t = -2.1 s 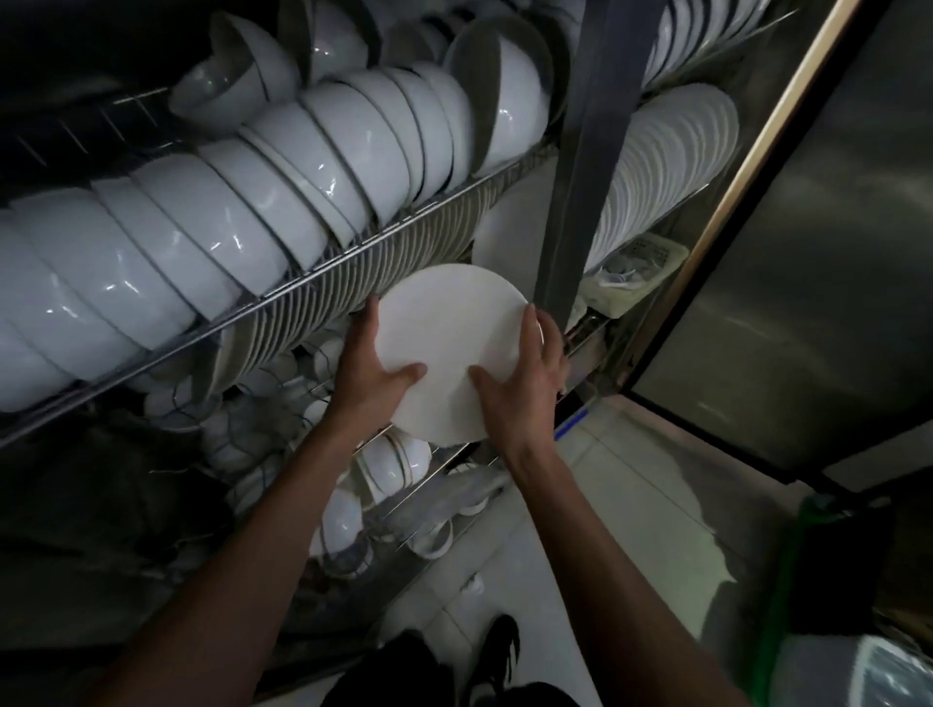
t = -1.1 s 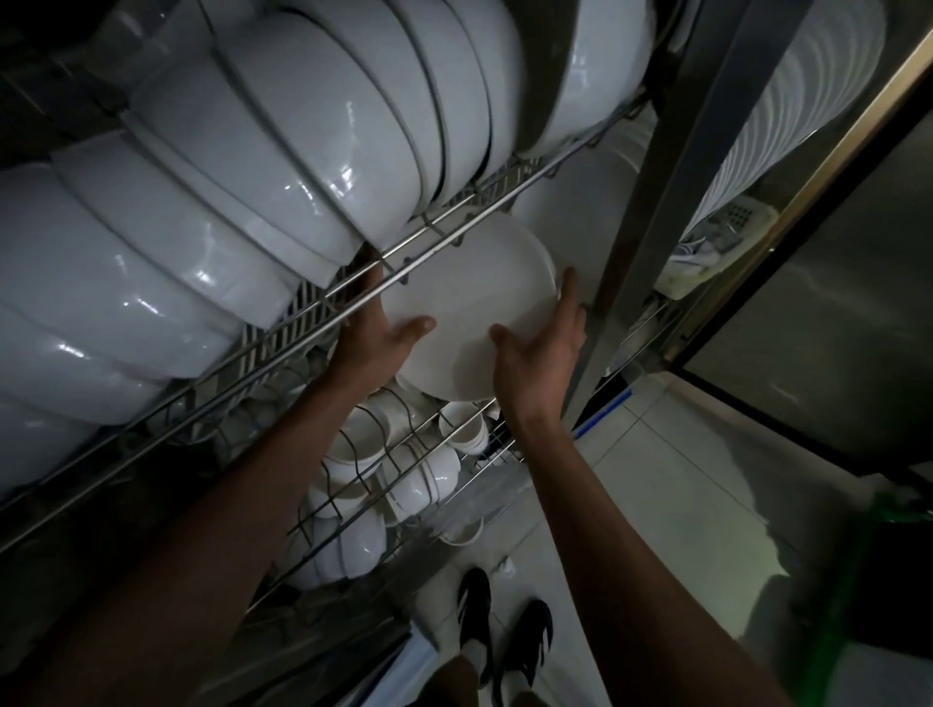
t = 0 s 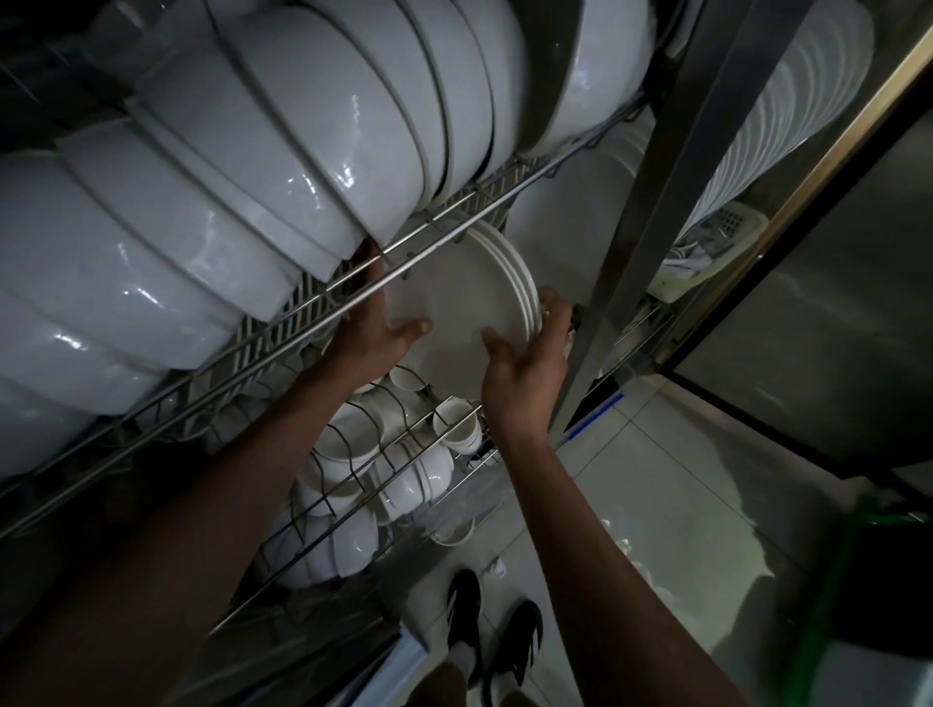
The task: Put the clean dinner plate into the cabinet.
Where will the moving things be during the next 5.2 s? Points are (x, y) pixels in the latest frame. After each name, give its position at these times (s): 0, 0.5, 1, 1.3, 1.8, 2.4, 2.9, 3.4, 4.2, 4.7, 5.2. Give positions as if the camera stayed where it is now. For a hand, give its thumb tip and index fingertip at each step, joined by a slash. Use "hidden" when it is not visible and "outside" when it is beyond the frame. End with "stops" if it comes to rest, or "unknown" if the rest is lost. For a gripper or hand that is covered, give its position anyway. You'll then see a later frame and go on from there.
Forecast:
left hand: (434, 321)/(377, 236) (436, 321)/(390, 245) (461, 339)/(436, 272) (462, 345)/(433, 278) (456, 356)/(439, 301) (479, 366)/(454, 314) (483, 364)/(459, 317) (494, 359)/(461, 317) (483, 358)/(459, 332) (491, 358)/(466, 327) (503, 402)/(497, 357)
right hand: (492, 332)/(536, 290) (499, 326)/(537, 291) (489, 331)/(523, 287) (488, 332)/(522, 286) (480, 341)/(513, 273) (490, 333)/(524, 253) (489, 334)/(522, 258) (480, 324)/(506, 263) (490, 308)/(524, 251) (499, 318)/(534, 264) (539, 384)/(548, 343)

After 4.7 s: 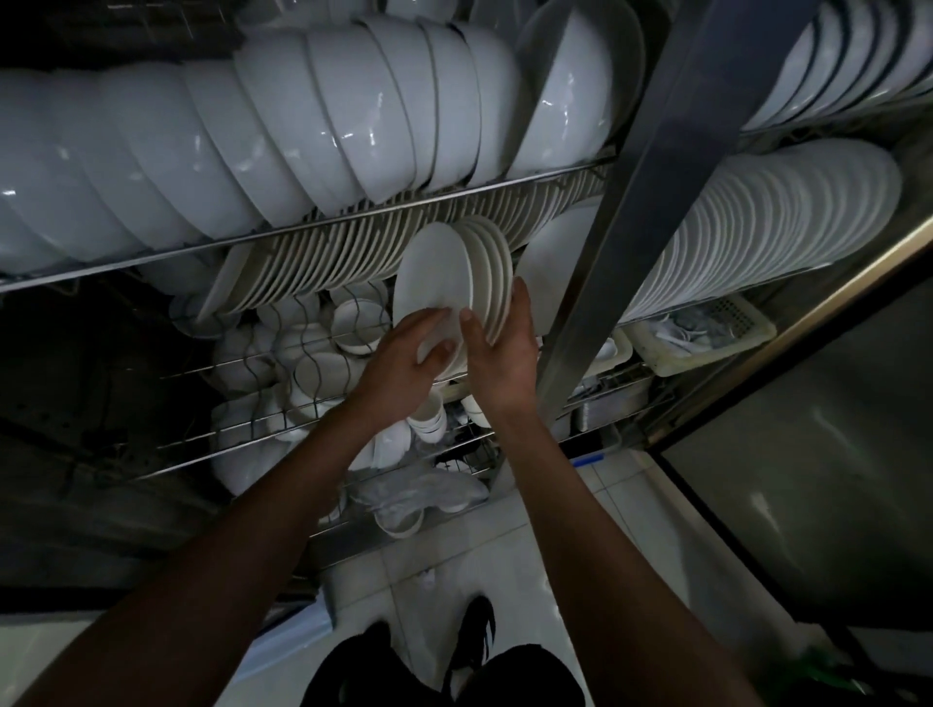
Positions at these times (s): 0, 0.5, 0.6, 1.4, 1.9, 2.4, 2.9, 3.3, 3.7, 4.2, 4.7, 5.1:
left hand: (454, 339)/(447, 311) (444, 370)/(456, 337) (453, 378)/(465, 342) outside unknown
right hand: (464, 303)/(514, 276) (475, 363)/(497, 336) (493, 384)/(509, 362) outside unknown

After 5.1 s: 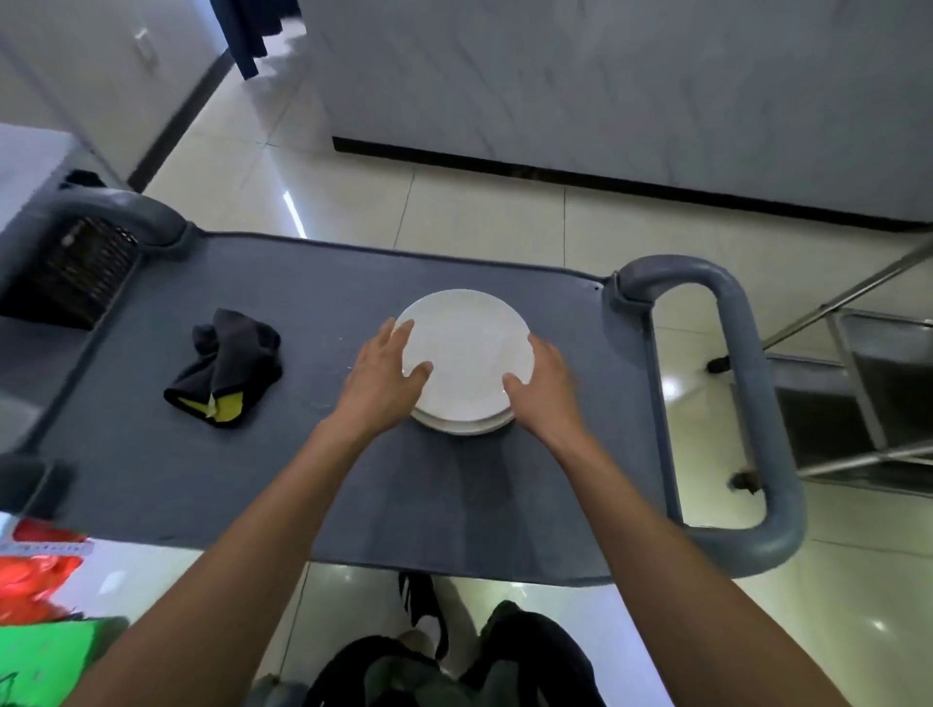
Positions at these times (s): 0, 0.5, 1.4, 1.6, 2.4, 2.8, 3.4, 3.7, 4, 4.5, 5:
stack of white dinner plates: (464, 356) (462, 358) (463, 358) (461, 358) (459, 363) (455, 358) (497, 351) (568, 363) (696, 424) outside outside
left hand: (427, 362)/(407, 320) (421, 345)/(399, 317) (403, 355)/(408, 324) (401, 352)/(407, 322) (397, 349)/(398, 327) (395, 335)/(386, 320) (436, 338)/(449, 316) (508, 332)/(520, 278) (640, 382)/(674, 327) outside outside
right hand: (511, 379)/(524, 344) (507, 363)/(517, 354) (512, 368)/(513, 350) (511, 373)/(510, 347) (517, 378)/(513, 345) (510, 378)/(507, 340) (562, 373)/(571, 325) (645, 389)/(678, 335) (793, 485)/(834, 426) outside unknown

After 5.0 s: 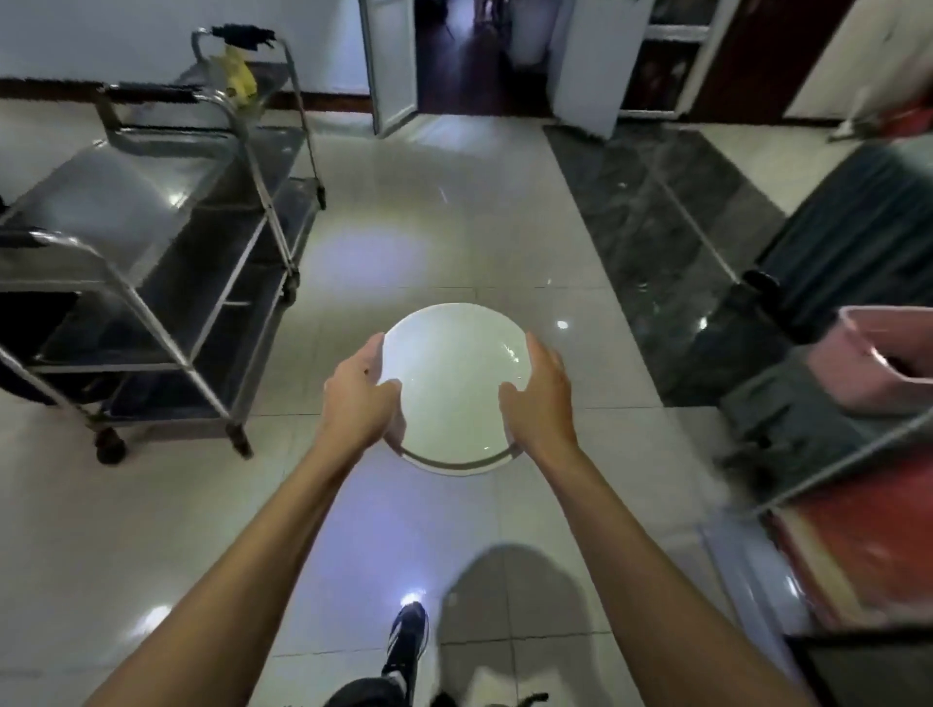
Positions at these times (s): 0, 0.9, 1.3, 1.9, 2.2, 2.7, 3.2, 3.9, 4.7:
stack of white dinner plates: (455, 386) (781, 485) outside outside outside hidden hidden hidden hidden
left hand: (387, 388)/(394, 331) (773, 433)/(773, 409) outside outside outside unknown
right hand: (513, 389)/(518, 335) (808, 513)/(904, 529) outside outside unknown

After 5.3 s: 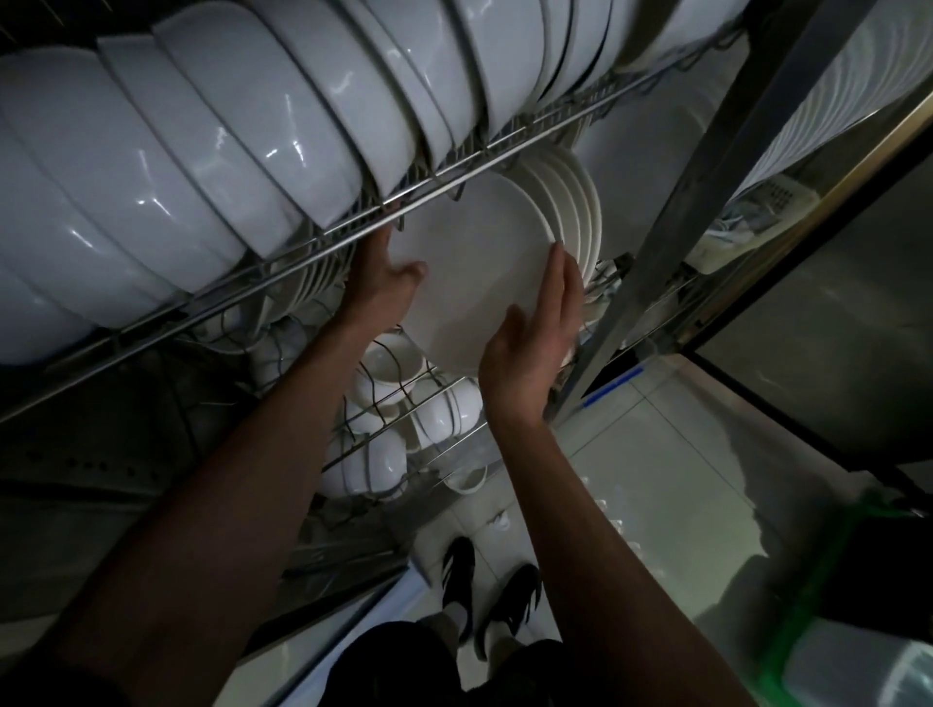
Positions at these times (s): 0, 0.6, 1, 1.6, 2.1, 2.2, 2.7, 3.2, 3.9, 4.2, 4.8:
left hand: (423, 270)/(401, 215) (432, 257)/(410, 207) (440, 255)/(418, 195) (439, 260)/(413, 198) (437, 268)/(416, 217) (441, 272)/(426, 223) (476, 290)/(465, 260) (487, 314)/(463, 267) (477, 321)/(456, 271) (476, 321)/(456, 279) (469, 334)/(448, 285)
right hand: (520, 324)/(567, 252) (517, 324)/(551, 248) (514, 321)/(547, 253) (510, 338)/(534, 259) (507, 333)/(530, 257) (502, 333)/(533, 263) (501, 315)/(535, 259) (504, 319)/(536, 257) (505, 314)/(534, 255) (508, 321)/(531, 270) (497, 335)/(530, 277)

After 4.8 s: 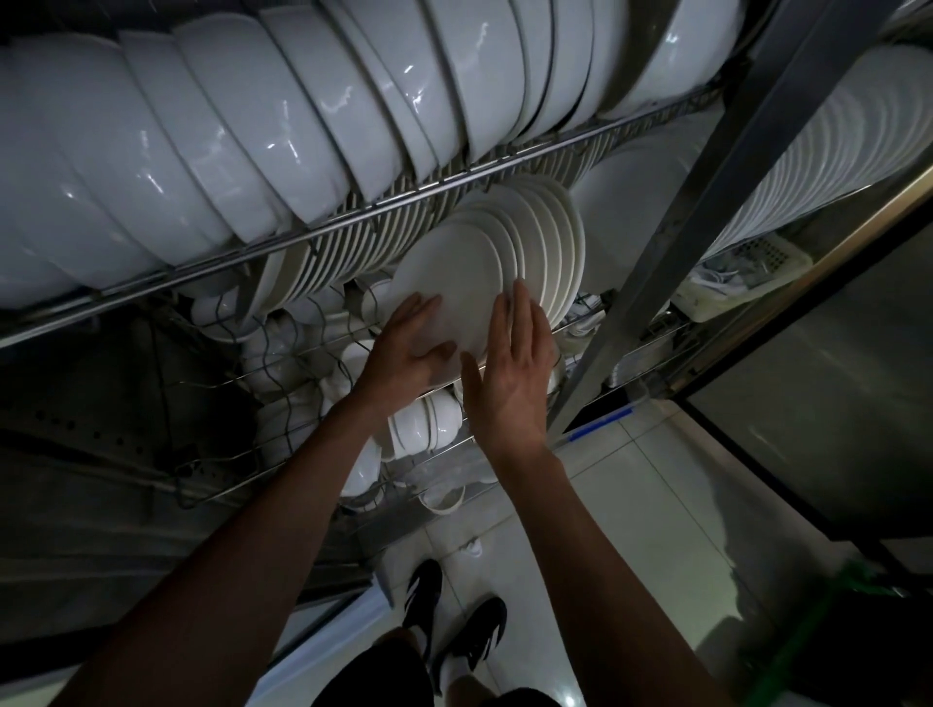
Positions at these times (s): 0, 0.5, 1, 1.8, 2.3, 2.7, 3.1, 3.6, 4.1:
left hand: (450, 347)/(437, 298) (444, 353)/(429, 305) (445, 353)/(429, 304) (458, 350)/(433, 302) (449, 338)/(431, 297) (467, 324)/(450, 276) (464, 342)/(446, 287) (467, 345)/(454, 287) (473, 336)/(450, 287)
right hand: (475, 350)/(512, 298) (465, 358)/(503, 308) (471, 361)/(496, 303) (470, 348)/(498, 305) (459, 339)/(480, 292) (469, 337)/(487, 279) (485, 334)/(499, 283) (488, 336)/(492, 290) (476, 344)/(515, 283)

